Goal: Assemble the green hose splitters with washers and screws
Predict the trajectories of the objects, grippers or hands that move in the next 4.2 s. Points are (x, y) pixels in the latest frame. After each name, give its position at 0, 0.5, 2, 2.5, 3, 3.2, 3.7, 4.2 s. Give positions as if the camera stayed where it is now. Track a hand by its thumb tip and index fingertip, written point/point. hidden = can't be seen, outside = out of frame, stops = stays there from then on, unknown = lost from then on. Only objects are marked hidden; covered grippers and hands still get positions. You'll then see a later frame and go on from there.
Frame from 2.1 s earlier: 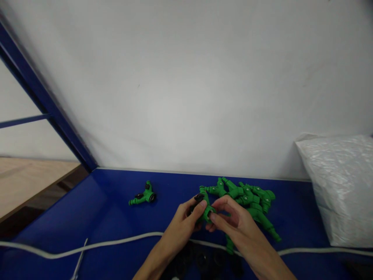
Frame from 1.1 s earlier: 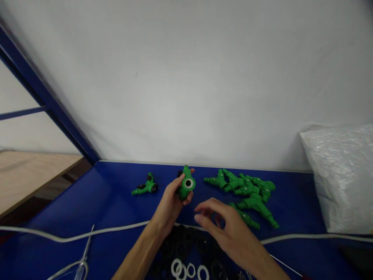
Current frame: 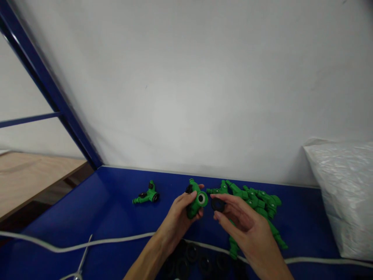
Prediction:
green Y hose splitter: (196, 200) (201, 202) (203, 206) (200, 205) (200, 204) (201, 204) (201, 206) (200, 203)
black threaded adapter ring: (217, 205) (212, 206) (215, 214) (210, 208) (210, 209) (211, 210) (212, 211) (209, 209)
left hand: (197, 192)/(202, 187) (206, 199)/(211, 201) (212, 204)/(213, 211) (205, 197)/(208, 210) (204, 197)/(206, 210) (206, 199)/(209, 207) (208, 202)/(212, 207) (203, 197)/(208, 200)
right hand: (216, 212)/(214, 198) (214, 214)/(211, 204) (218, 211)/(220, 225) (228, 210)/(217, 214) (214, 218)/(208, 199) (211, 218)/(208, 210) (209, 218)/(210, 217) (210, 214)/(215, 238)

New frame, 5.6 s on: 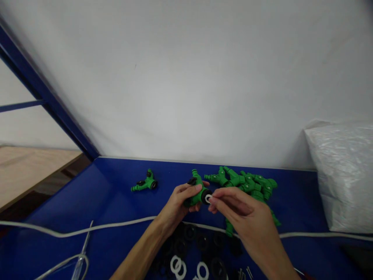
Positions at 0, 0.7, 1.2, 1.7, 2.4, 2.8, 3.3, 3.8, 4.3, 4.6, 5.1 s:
black threaded adapter ring: (206, 197) (208, 200) (210, 202) (210, 201) (209, 200) (201, 190) (204, 191) (196, 186) (200, 192) (203, 194) (203, 194)
small white washer: (209, 199) hidden hidden hidden hidden (201, 190) (204, 191) (196, 186) (200, 192) (203, 194) (204, 195)
left hand: (203, 184)/(208, 187) (205, 187)/(212, 191) (209, 191)/(214, 190) (208, 189)/(214, 191) (207, 187)/(212, 192) (198, 182)/(205, 186) (200, 183)/(205, 185) (193, 181)/(203, 183) (195, 183)/(204, 183) (197, 185)/(205, 186) (198, 185)/(206, 188)
right hand: (211, 198)/(213, 200) (210, 199)/(209, 194) (210, 201)/(213, 202) (211, 200)/(212, 203) (212, 196)/(207, 199) (212, 201)/(205, 193) (211, 204)/(202, 189) (213, 214)/(201, 200) (211, 207)/(202, 197) (215, 211)/(201, 198) (214, 212)/(202, 203)

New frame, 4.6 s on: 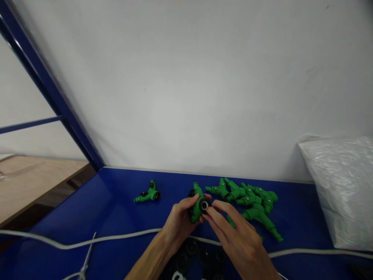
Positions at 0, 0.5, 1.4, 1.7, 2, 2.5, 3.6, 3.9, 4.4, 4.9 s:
green Y hose splitter: (198, 203) (198, 204) (199, 207) (202, 209) (196, 194) (142, 221) (146, 204) stops
black threaded adapter ring: (204, 205) (204, 206) (204, 211) (205, 207) (200, 200) (149, 227) (146, 212) stops
small white washer: (205, 205) (205, 207) (204, 211) (205, 207) hidden hidden (146, 212) stops
green Y hose splitter: (243, 232) (243, 232) (243, 232) (243, 232) (243, 232) (243, 232) (243, 232) (239, 227) (222, 211) (197, 199)
left hand: (198, 196)/(206, 197) (199, 196)/(207, 199) (201, 196)/(206, 209) (202, 196)/(211, 200) (201, 202)/(197, 188) (149, 228)/(146, 205) (210, 198)/(213, 200) (220, 209)/(223, 209) (214, 199)/(222, 198) (197, 188)/(205, 185)
right hand: (215, 222)/(202, 209) (214, 223)/(203, 214) (208, 218)/(205, 205) (209, 213)/(207, 202) (209, 212)/(207, 197) (209, 213)/(203, 200) (230, 207)/(225, 210) (244, 234)/(233, 216) (233, 214)/(226, 203) (233, 246)/(232, 255)

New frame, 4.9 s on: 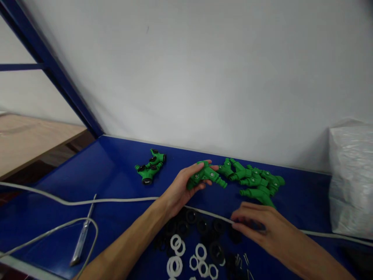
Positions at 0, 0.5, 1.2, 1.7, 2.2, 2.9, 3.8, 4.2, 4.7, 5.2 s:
green Y hose splitter: (205, 175) (212, 168) (218, 177) (222, 180) (222, 179) (220, 183) (221, 177) (224, 179) (225, 183) (227, 187)
small black valve knob: (235, 234) (231, 229) (247, 192) (250, 187) (250, 189) (235, 188) (228, 190) (230, 190) (232, 191) (234, 194)
left hand: (205, 164)/(213, 162) (216, 185)/(213, 157) (226, 185)/(222, 164) (232, 189)/(229, 182) (229, 186)/(228, 179) (230, 189)/(230, 187) (225, 184)/(225, 181) (226, 187)/(223, 193) (231, 192)/(228, 195) (235, 198)/(231, 204)
right hand: (234, 221)/(232, 228) (238, 232)/(226, 226) (247, 196)/(243, 185) (259, 185)/(248, 183) (258, 185)/(253, 184) (237, 193)/(235, 190) (237, 199)/(227, 188) (242, 207)/(229, 192) (235, 197)/(234, 190) (237, 197)/(232, 201)

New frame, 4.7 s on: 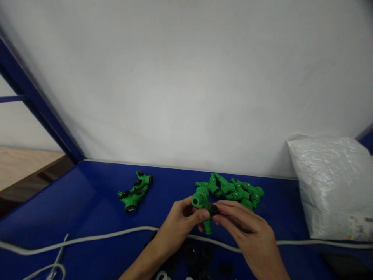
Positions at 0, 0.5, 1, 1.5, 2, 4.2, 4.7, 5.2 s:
green Y hose splitter: (202, 204) (204, 208) (203, 214) (203, 218) (202, 221) (186, 192) stops
small black valve knob: (213, 210) (215, 213) (216, 215) (216, 216) (215, 217) (189, 204) stops
left hand: (211, 212)/(211, 214) (215, 218)/(213, 224) (215, 220)/(213, 235) (211, 223)/(211, 236) (209, 224)/(208, 238) (191, 194)/(195, 197) (190, 193)/(196, 193) (190, 193)/(194, 196)
right hand: (217, 216)/(214, 210) (218, 216)/(214, 221) (224, 219)/(214, 212) (225, 220)/(212, 220) (221, 219)/(214, 230) unknown

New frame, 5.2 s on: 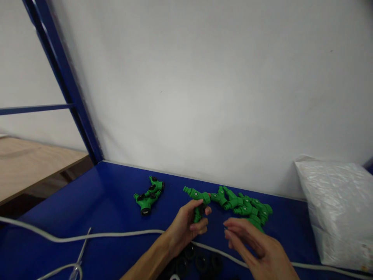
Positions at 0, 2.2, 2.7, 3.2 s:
left hand: (204, 201)/(207, 204) (202, 201)/(209, 191) stops

